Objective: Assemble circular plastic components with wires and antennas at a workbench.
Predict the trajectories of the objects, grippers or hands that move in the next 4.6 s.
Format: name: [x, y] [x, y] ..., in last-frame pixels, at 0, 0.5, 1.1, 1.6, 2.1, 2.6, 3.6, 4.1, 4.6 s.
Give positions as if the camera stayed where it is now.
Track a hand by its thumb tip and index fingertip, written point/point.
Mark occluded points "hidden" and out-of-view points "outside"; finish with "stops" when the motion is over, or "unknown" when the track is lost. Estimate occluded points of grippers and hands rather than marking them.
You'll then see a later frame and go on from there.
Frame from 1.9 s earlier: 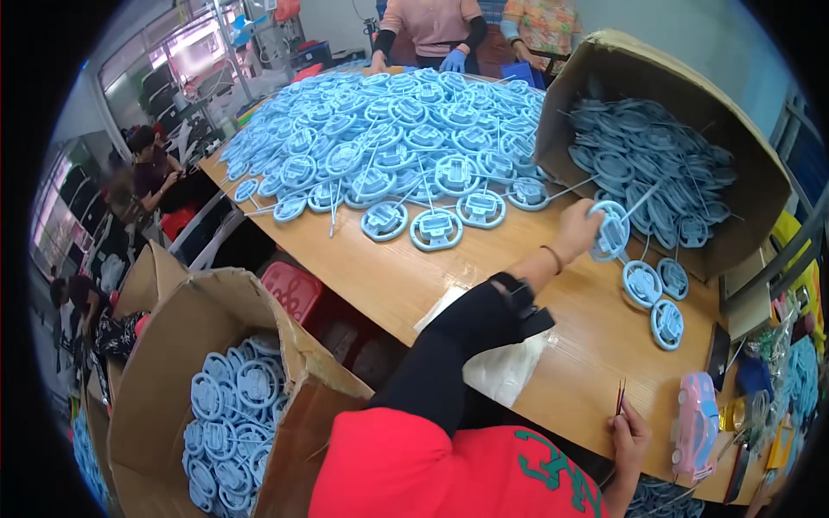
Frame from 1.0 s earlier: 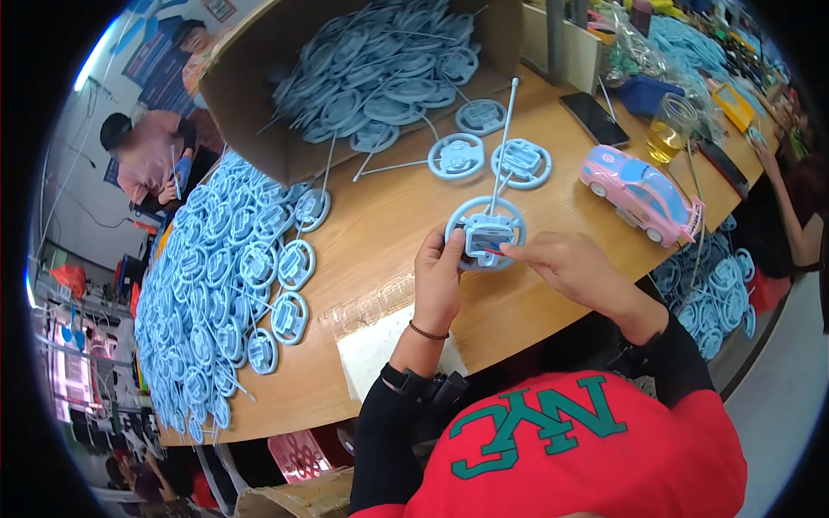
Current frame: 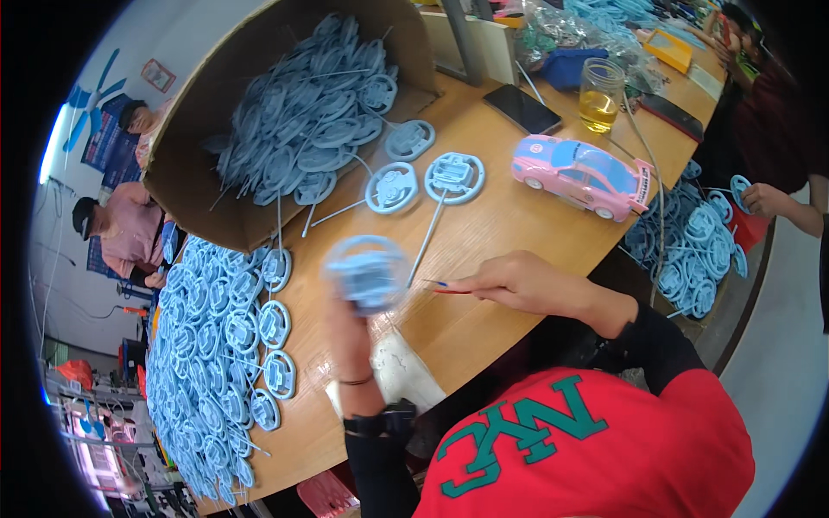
red and blue test probe wires: [448, 287] [503, 262] [494, 226] [480, 201] [455, 281] [453, 281] [485, 269] [478, 226] [511, 160]
blue steering-wheel remote with antenna: [455, 177] [458, 177] [483, 276] [458, 249] [447, 266] [443, 269] hidden hidden hidden
blue steering-wheel remote with antenna: [391, 188] [391, 188] [391, 188] [391, 188] [391, 188] [391, 188] [393, 189] [475, 259] [486, 221]
left hand: [338, 282]/[335, 262] [475, 183]/[433, 155] [472, 310]/[498, 276] [435, 265]/[444, 247] [420, 263]/[427, 253] [416, 264]/[441, 259] [394, 211]/[380, 174] [461, 258]/[463, 243] [473, 269]/[459, 239]
right hand: [479, 295]/[452, 287] [525, 276]/[507, 259] [510, 248]/[496, 219] [498, 232]/[486, 204] [488, 283]/[464, 278] [482, 287]/[460, 280] [509, 277]/[490, 261] [503, 255]/[482, 217] [521, 203]/[515, 162]

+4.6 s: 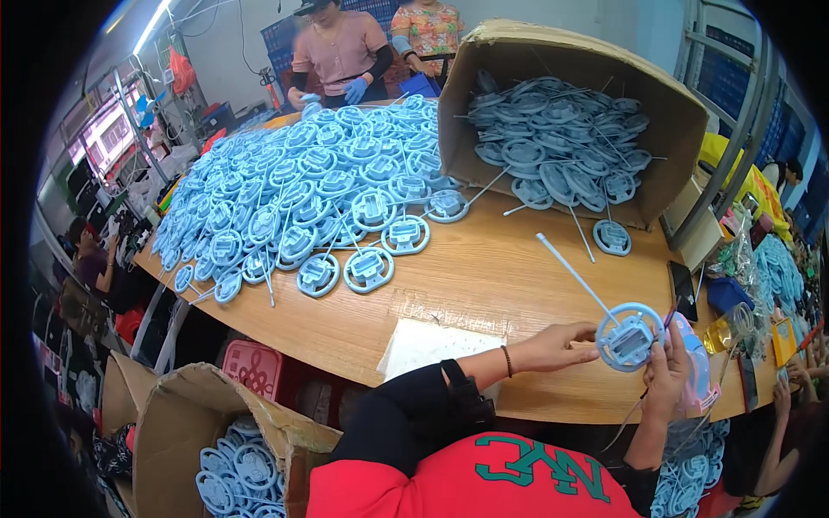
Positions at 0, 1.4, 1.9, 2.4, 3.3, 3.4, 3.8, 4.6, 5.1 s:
red and blue test probe wires: [670, 319] [586, 341] [575, 345] [573, 347] [573, 349] [574, 348] stops
blue steering-wheel remote with antenna: [631, 337] [576, 333] [576, 331] [579, 335] [584, 337] [584, 336] [585, 336] [585, 337] [555, 301]
left hand: [597, 355]/[598, 330] [574, 313]/[576, 309] [561, 316]/[565, 314] [558, 318]/[562, 320] [564, 315]/[569, 321] [563, 315]/[569, 320] [566, 316]/[574, 324] [563, 313]/[575, 324] [526, 303]/[533, 281]
right hand: [652, 347]/[669, 322] [598, 363]/[588, 339] [589, 366]/[583, 346] stops

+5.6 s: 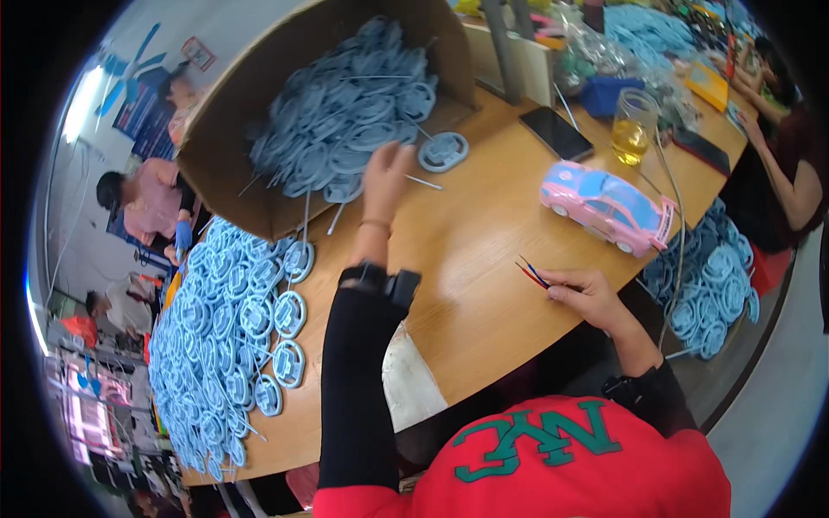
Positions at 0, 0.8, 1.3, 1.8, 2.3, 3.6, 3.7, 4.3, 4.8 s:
red and blue test probe wires: [534, 275] [547, 259] [566, 291] [512, 407] [501, 320] [456, 303] [475, 302] [499, 292] [502, 293]
blue steering-wheel remote with antenna: [443, 152] [454, 248] [428, 262] [425, 282] [473, 301] [368, 288] [245, 274] hidden hidden
left hand: [410, 152]/[395, 141] [470, 273]/[451, 249] [442, 263]/[414, 247] [438, 288]/[410, 265] [460, 302]/[460, 286] [332, 288]/[339, 280] [227, 298]/[236, 276] [327, 147]/[312, 154] [406, 182]/[377, 157]
right hand: [552, 292]/[539, 272] [559, 284]/[542, 258] [577, 314]/[561, 293] [535, 406]/[515, 406] [534, 323]/[513, 320] [487, 309]/[463, 303] [504, 310]/[481, 302] [520, 304]/[505, 290] [520, 305]/[506, 289]

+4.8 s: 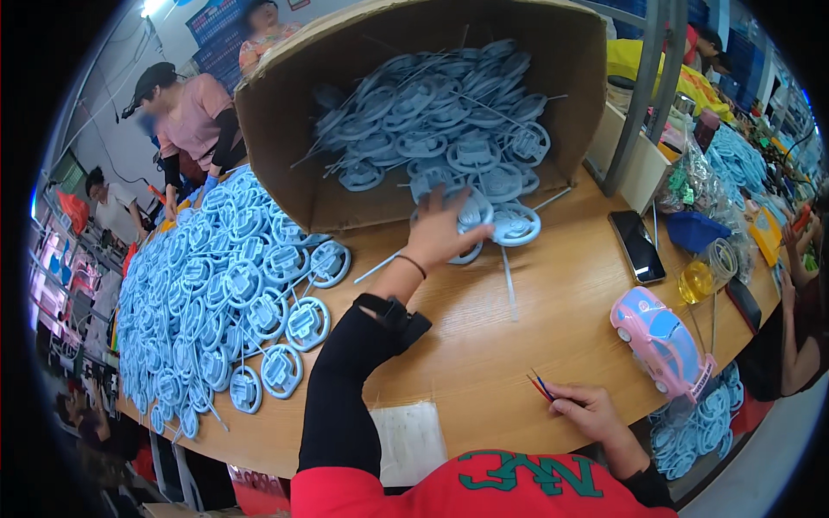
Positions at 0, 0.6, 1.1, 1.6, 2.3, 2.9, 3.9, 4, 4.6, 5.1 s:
red and blue test probe wires: [543, 388] [552, 392] [556, 374] [538, 378] [543, 374] [511, 385] [526, 388] [529, 384] [557, 369] [565, 347]
blue steering-wheel remote with antenna: [460, 243] [455, 313] [455, 313] [455, 313] [469, 322] [503, 364] [346, 286] [205, 238] hidden hidden
blue steering-wheel remote with antenna: hidden hidden [458, 205] [458, 205] [458, 205] [458, 205] [458, 205] [458, 205] [468, 251] [526, 349]
blue steering-wheel remote with antenna: [360, 175] [381, 186] [396, 194] [417, 215] stops
blue steering-wheel remote with antenna: [513, 224] [546, 247] stops
left hand: [489, 235]/[465, 190] [381, 185]/[367, 177] [430, 220]/[415, 198] [436, 277]/[427, 249] [450, 328]/[454, 306] [483, 349]/[494, 344] [304, 303]/[330, 280] [230, 251]/[268, 220] [476, 293]/[470, 259] [519, 397]/[500, 336]
right hand: [555, 406]/[548, 387] [564, 404]/[558, 386] [565, 392]/[560, 379] [553, 395]/[544, 376] [558, 393]/[549, 370] [534, 401]/[519, 388] [536, 403]/[523, 389] [548, 405]/[537, 387] [566, 392]/[564, 368] [565, 376]/[568, 342]

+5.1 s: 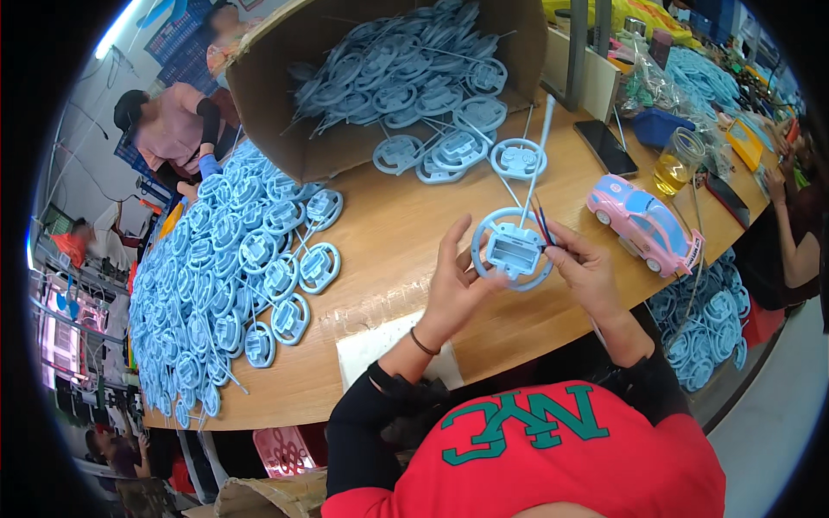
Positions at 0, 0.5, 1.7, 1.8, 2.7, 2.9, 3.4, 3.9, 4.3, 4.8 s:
red and blue test probe wires: [543, 225] [503, 269] [493, 272] [508, 267] [490, 263] [474, 252] [474, 266] [476, 271] [494, 264] [539, 255]
blue steering-wheel remote with antenna: [513, 249] [484, 250] [362, 211] [246, 183] hidden hidden hidden hidden hidden hidden
blue steering-wheel remote with antenna: [398, 154] [398, 154] [398, 154] [398, 154] [394, 196] [451, 230] [470, 252] [472, 256] [209, 191] hidden
left hand: [506, 270]/[478, 221] [455, 242]/[466, 238] [359, 227]/[339, 207] [212, 226]/[240, 175] [365, 210]/[377, 201] [421, 237]/[430, 225] [440, 248]/[451, 238] [440, 245]/[468, 246] [179, 226]/[203, 174] [539, 177]/[530, 149]
right hand: [548, 253]/[544, 221] [538, 286]/[518, 268] [519, 289]/[502, 274] [531, 285]/[515, 268] [522, 281]/[503, 261] [512, 268]/[489, 253] [505, 279]/[484, 263] [502, 282]/[483, 270] [526, 281]/[504, 266] [559, 275]/[546, 254]

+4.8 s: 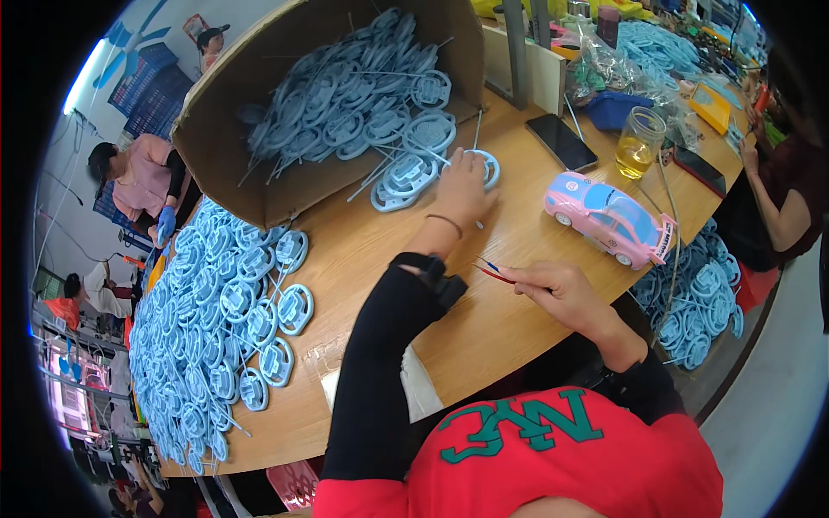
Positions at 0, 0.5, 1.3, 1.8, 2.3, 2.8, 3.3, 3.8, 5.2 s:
red and blue test probe wires: [496, 272] [482, 262] [466, 278] [460, 282] [487, 271] [493, 271] [466, 280] [461, 289] [492, 273]
blue steering-wheel remote with antenna: [477, 170] [452, 245] [459, 267] [452, 272] hidden hidden hidden hidden hidden
blue steering-wheel remote with antenna: [411, 172] [411, 172] [411, 172] [411, 172] [411, 172] [403, 201] [449, 265] [454, 276] hidden
left hand: [494, 186]/[481, 159] [429, 236]/[437, 224] [428, 258]/[445, 249] [416, 261]/[441, 257] [366, 187]/[379, 193] [382, 212]/[394, 206] [428, 274]/[436, 258] [426, 272]/[438, 260] [390, 192]/[373, 205]
right hand: [520, 289]/[503, 270] [508, 276]/[493, 260] [494, 293]/[475, 281] [486, 296]/[469, 284] [512, 287]/[495, 270] [517, 287]/[501, 270] [499, 292]/[477, 280] [494, 299]/[473, 290] [516, 290]/[502, 273]

